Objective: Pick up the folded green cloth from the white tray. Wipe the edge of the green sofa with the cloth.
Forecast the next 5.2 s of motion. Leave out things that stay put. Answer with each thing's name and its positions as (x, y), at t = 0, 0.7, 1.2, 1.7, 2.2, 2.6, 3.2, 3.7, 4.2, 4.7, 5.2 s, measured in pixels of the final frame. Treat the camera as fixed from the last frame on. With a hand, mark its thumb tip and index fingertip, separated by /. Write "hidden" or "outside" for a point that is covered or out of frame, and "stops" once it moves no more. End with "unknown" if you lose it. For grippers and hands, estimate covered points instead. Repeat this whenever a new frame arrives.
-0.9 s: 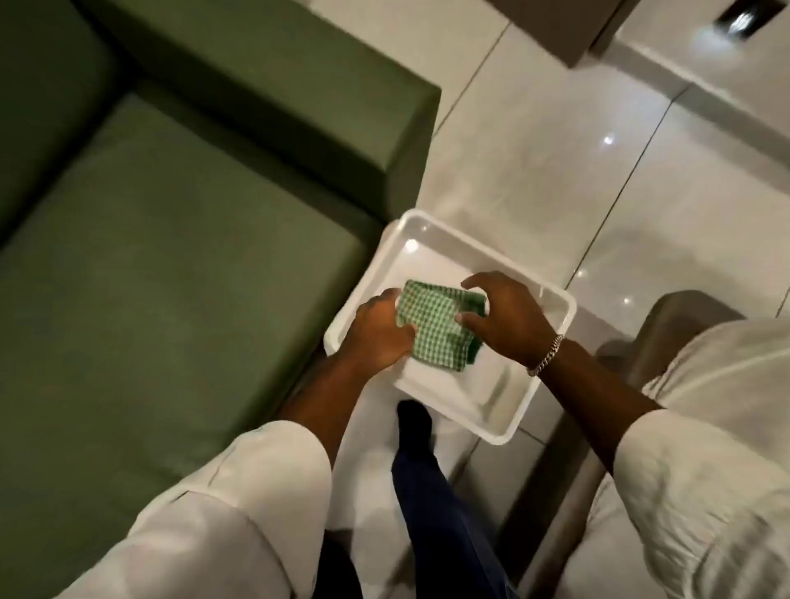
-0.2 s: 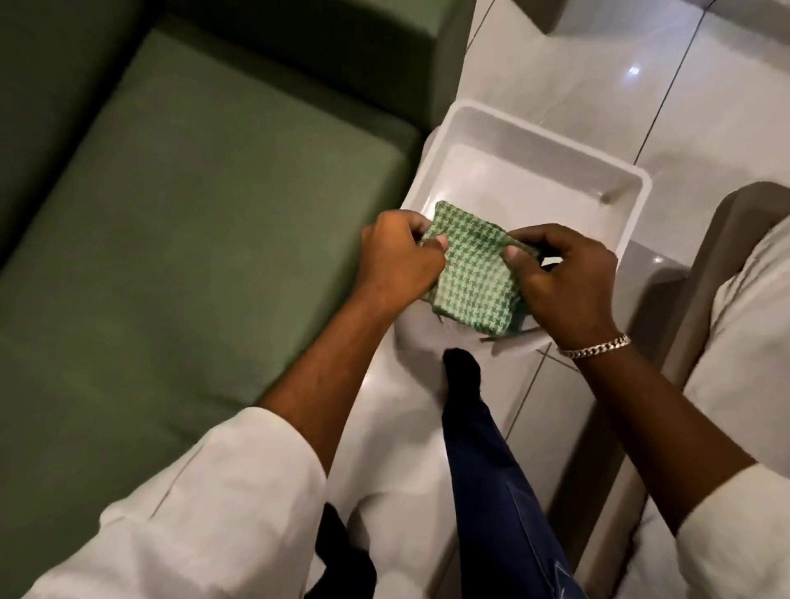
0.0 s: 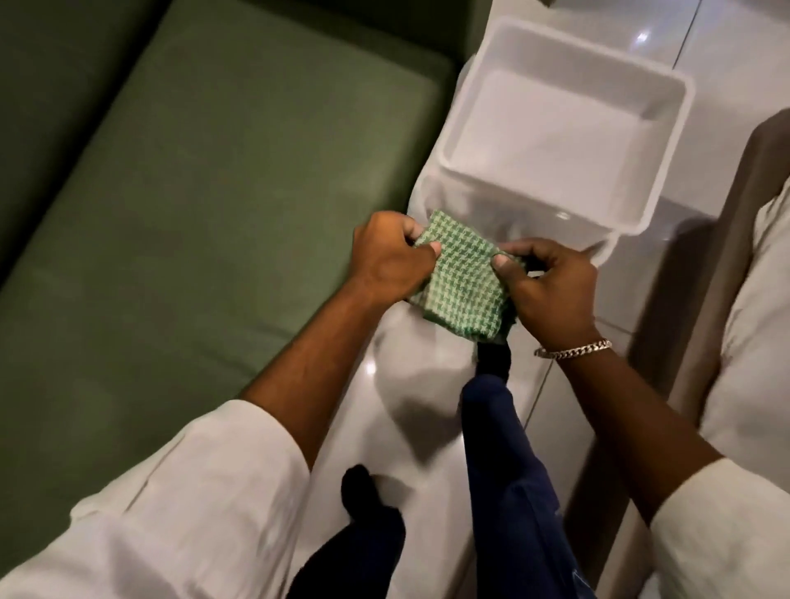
folded green checkered cloth: (464, 277) (342, 442) (314, 412) (314, 413) (327, 394) (327, 386) (340, 362) (346, 363) (351, 346) (364, 318) (366, 316)
left hand: (434, 241)/(423, 253) (339, 434)/(341, 418) (319, 441)/(322, 417) (303, 444)/(311, 399) (306, 438)/(316, 397) (326, 396)/(334, 354) (344, 365)/(353, 319) (347, 359)/(355, 315) (363, 330)/(373, 283) (379, 309)/(386, 264) (383, 308)/(388, 264)
right hand: (499, 256)/(499, 247) (348, 441)/(348, 437) (319, 410)/(333, 397) (317, 408)/(335, 388) (322, 393)/(343, 374) (319, 387)/(344, 365) (329, 365)/(359, 345) (342, 364)/(364, 341) (344, 345)/(370, 326) (368, 313)/(382, 299) (370, 312)/(384, 295)

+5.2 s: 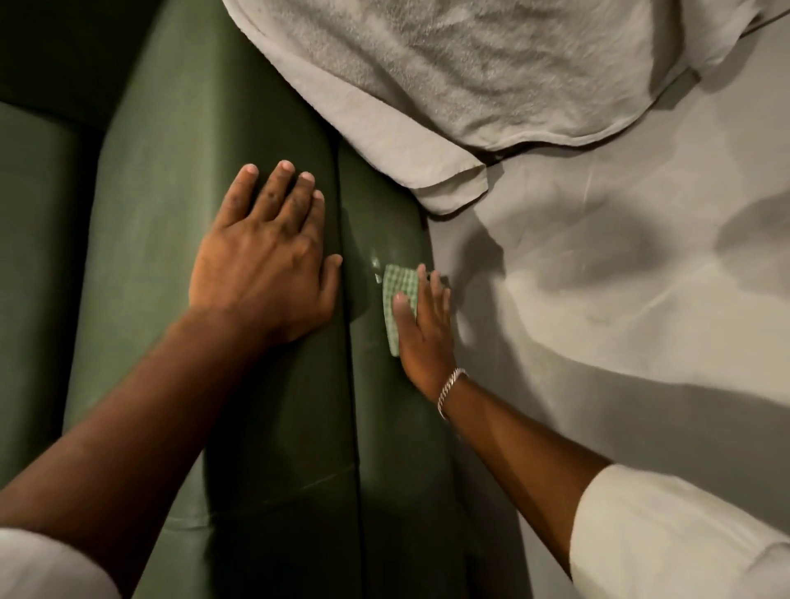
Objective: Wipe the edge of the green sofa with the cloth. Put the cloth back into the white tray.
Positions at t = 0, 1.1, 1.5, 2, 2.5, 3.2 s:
folded green checkered cloth: (410, 309) (371, 240) (391, 396) (369, 213) (397, 379) hidden
left hand: (341, 251)/(311, 184) (315, 296)/(289, 206) (310, 288)/(285, 206) (328, 294)/(298, 213) (328, 292)/(302, 202) unknown
right hand: (400, 297)/(421, 264) (349, 233)/(374, 195) (360, 402)/(393, 343) (345, 204)/(372, 168) (380, 371)/(392, 332) unknown

